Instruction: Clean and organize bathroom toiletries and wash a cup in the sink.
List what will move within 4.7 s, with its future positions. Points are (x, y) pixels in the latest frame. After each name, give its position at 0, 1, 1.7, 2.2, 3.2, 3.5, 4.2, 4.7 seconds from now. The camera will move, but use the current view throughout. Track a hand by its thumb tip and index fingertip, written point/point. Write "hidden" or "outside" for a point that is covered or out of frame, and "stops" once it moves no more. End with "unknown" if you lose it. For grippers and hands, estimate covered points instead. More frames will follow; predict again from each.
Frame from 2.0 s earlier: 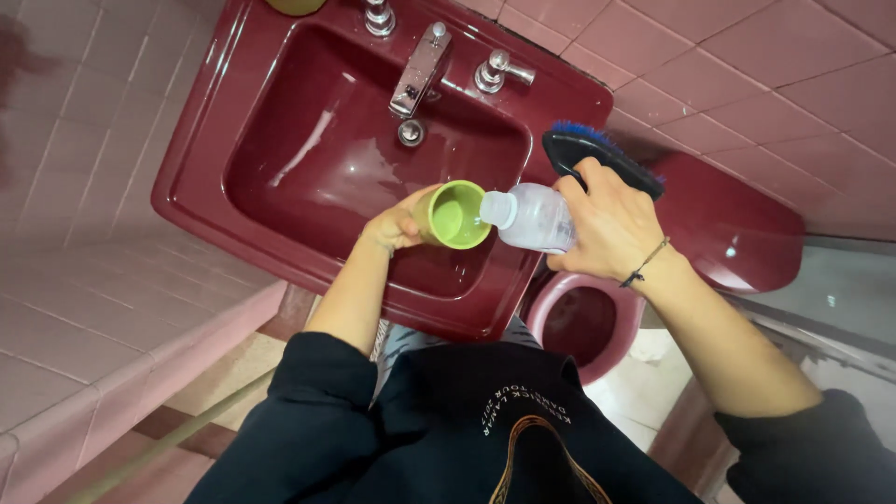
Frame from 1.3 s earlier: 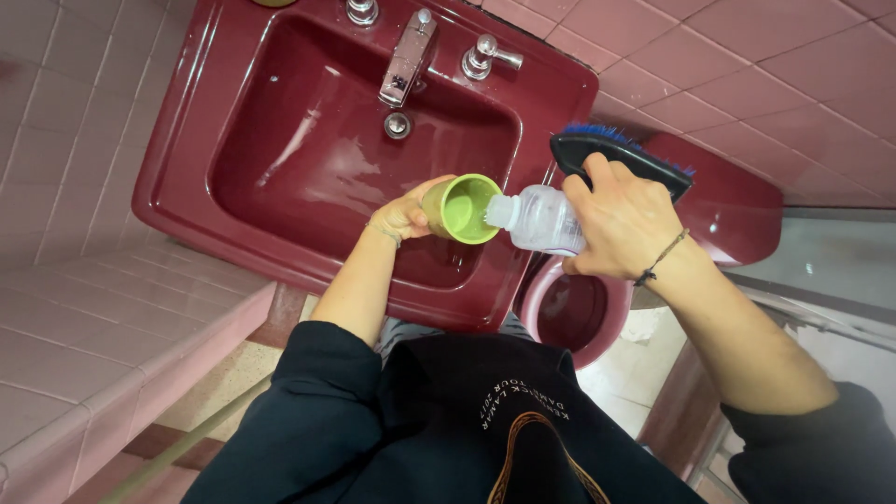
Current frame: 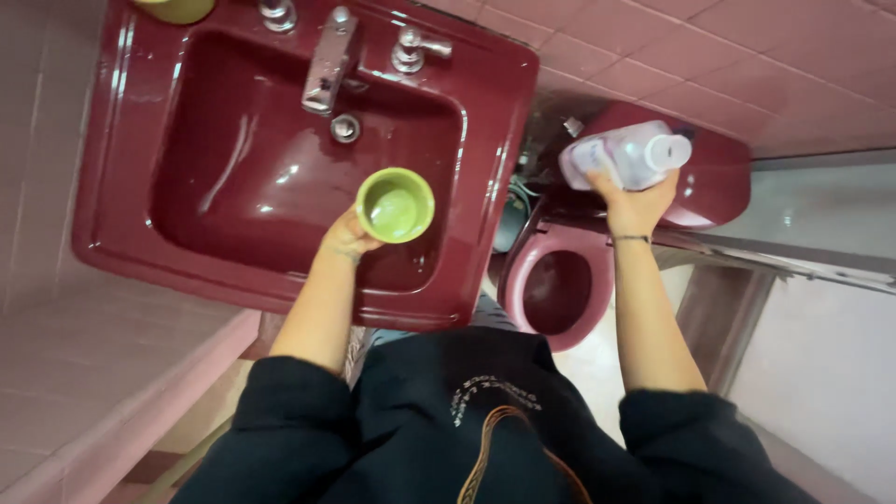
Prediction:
green plastic cup: (393, 206) (410, 201) (405, 191) (385, 197) (344, 136) (341, 126) (335, 136) (367, 167)
clear plastic bottle: (623, 157) (726, 130) stops
black scrub brush with blue bristles: hidden (746, 179) (706, 184) (726, 184) stops
chrome faucet handle: (277, 13) hidden hidden hidden outside (261, 19) outside outside
left hand: (362, 231)/(398, 188) (376, 230)/(405, 191) (375, 226)/(402, 186) (363, 232)/(383, 191) (324, 162)/(346, 143) (322, 157)/(347, 139) (312, 168)/(346, 141) (339, 197)/(388, 158)
right hand: (590, 174)/(644, 147) (691, 135)/(756, 142) (720, 162)/(758, 123) (610, 181)/(613, 175) outside (254, 4)/outside outside (366, 217)/(383, 123)

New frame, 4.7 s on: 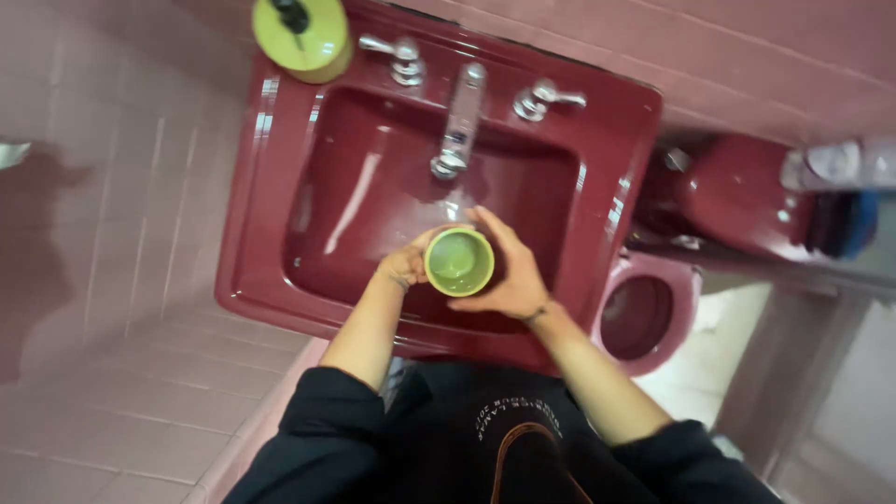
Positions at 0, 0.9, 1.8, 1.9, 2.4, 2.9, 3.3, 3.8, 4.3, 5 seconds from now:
green plastic cup: (458, 262) (564, 301) (785, 301) (814, 284) (837, 245) (850, 232) (836, 225) stops
clear plastic bottle: (843, 165) (843, 165) (843, 165) (843, 165) (843, 165) (843, 165) (843, 165) (866, 190) outside (861, 405)
blue bottle cap: hidden (480, 258) (741, 242) (774, 254) (796, 266) (821, 260) outside (895, 202) outside outside
left hand: (421, 271)/(468, 227) (469, 249)/(484, 229) (712, 214)/(712, 216) (742, 228)/(743, 230) (763, 247)/(761, 247) (788, 242)/(781, 241) (882, 208)/(864, 180) (859, 200)/(838, 175) outside outside
right hand: (452, 304)/(473, 212) (535, 324)/(556, 265) (731, 314)/(801, 281) (760, 296)/(833, 269) (796, 245)/(861, 236) (807, 237)/(890, 233) (874, 225)/outside outside outside outside

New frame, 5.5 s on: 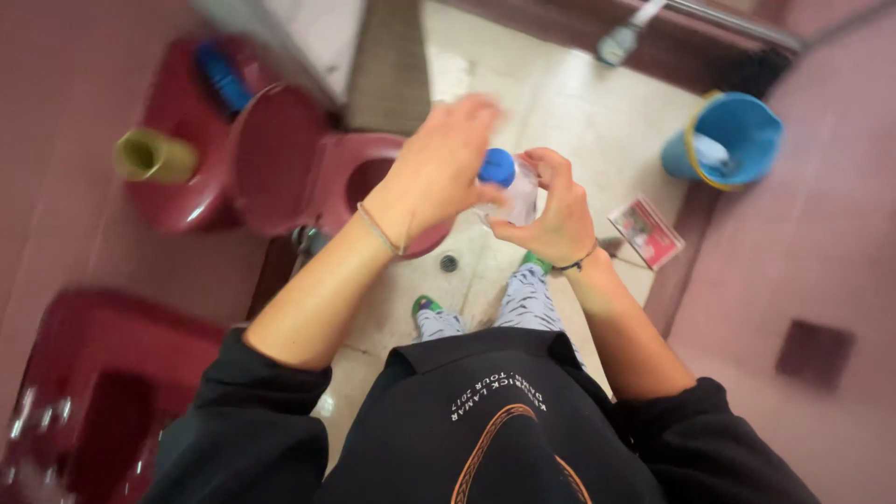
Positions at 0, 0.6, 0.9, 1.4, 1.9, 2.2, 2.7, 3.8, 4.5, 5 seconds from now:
clear plastic bottle: (510, 192) (693, 235) (769, 196) (770, 99) (767, 57) (735, 86) (769, 106) hidden hidden hidden
black scrub brush with blue bristles: (221, 78) (221, 78) (221, 78) (221, 78) (221, 78) (221, 78) (221, 78) (221, 78) outside (419, 63)
blue bottle cap: (496, 168) (748, 220) (809, 178) (803, 89) (783, 61) (739, 90) (772, 115) hidden hidden hidden
maroon toilet lid: (277, 158) (277, 158) (277, 158) (277, 158) (277, 158) (277, 158) (277, 158) (277, 158) (189, 115) (214, 177)
left hand: (495, 191)/(497, 119) (717, 228)/(736, 213) (775, 197)/(781, 171) (789, 93)/(804, 58) (537, 129)/(523, 128) (528, 140)/(516, 143) (545, 150)/(530, 149) (417, 265)/(405, 262) (291, 107)/(317, 111) (337, 187)/(347, 187)
right hand: (492, 214)/(532, 150) (689, 249)/(737, 201) (754, 207)/(801, 163) (759, 123)/(782, 86) (749, 73)/(782, 52) (722, 100)/(744, 92) (729, 101)/(735, 100) (518, 99)/(511, 89) (267, 59)/(218, 2) (292, 59)/(253, 21)

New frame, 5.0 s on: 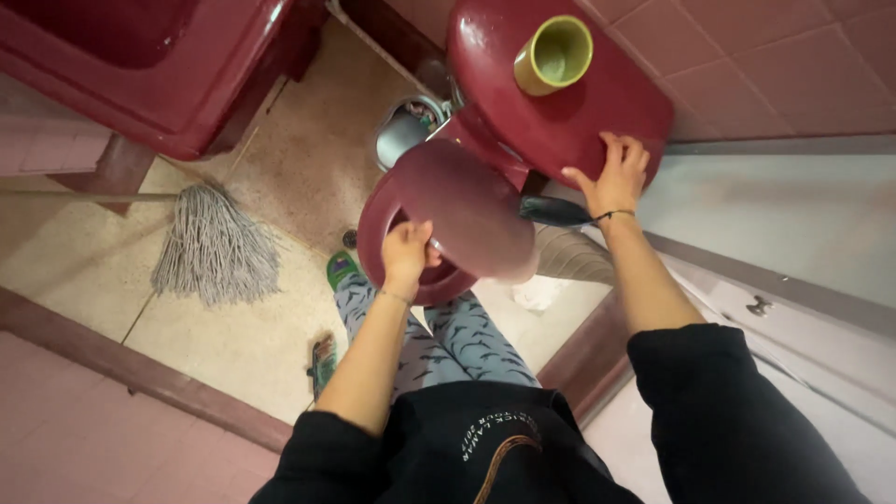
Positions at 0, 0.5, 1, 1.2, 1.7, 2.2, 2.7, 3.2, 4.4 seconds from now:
maroon toilet lid: (463, 210) (452, 237) (484, 246) (485, 243) (480, 256) stops
olive ribbed bath mat: (574, 256) (574, 256) (574, 256) (574, 256) (586, 276) (589, 309) (662, 434) (680, 500) (697, 417)
left hand: (428, 223)/(429, 233) (385, 277)/(384, 279) (413, 285)/(409, 290) (408, 283)/(403, 289) (387, 318)/(379, 315) (401, 322)/(395, 317) (493, 368)/(493, 361) (492, 379)/(494, 371) (493, 401)/(494, 394)
right hand: (565, 174)/(604, 135) (602, 213)/(617, 206) (585, 319)/(595, 318) (596, 324)/(614, 317) (627, 279)/(636, 264) (607, 358)/(608, 346) (651, 474)/(657, 467) outside (709, 443)/(713, 443)

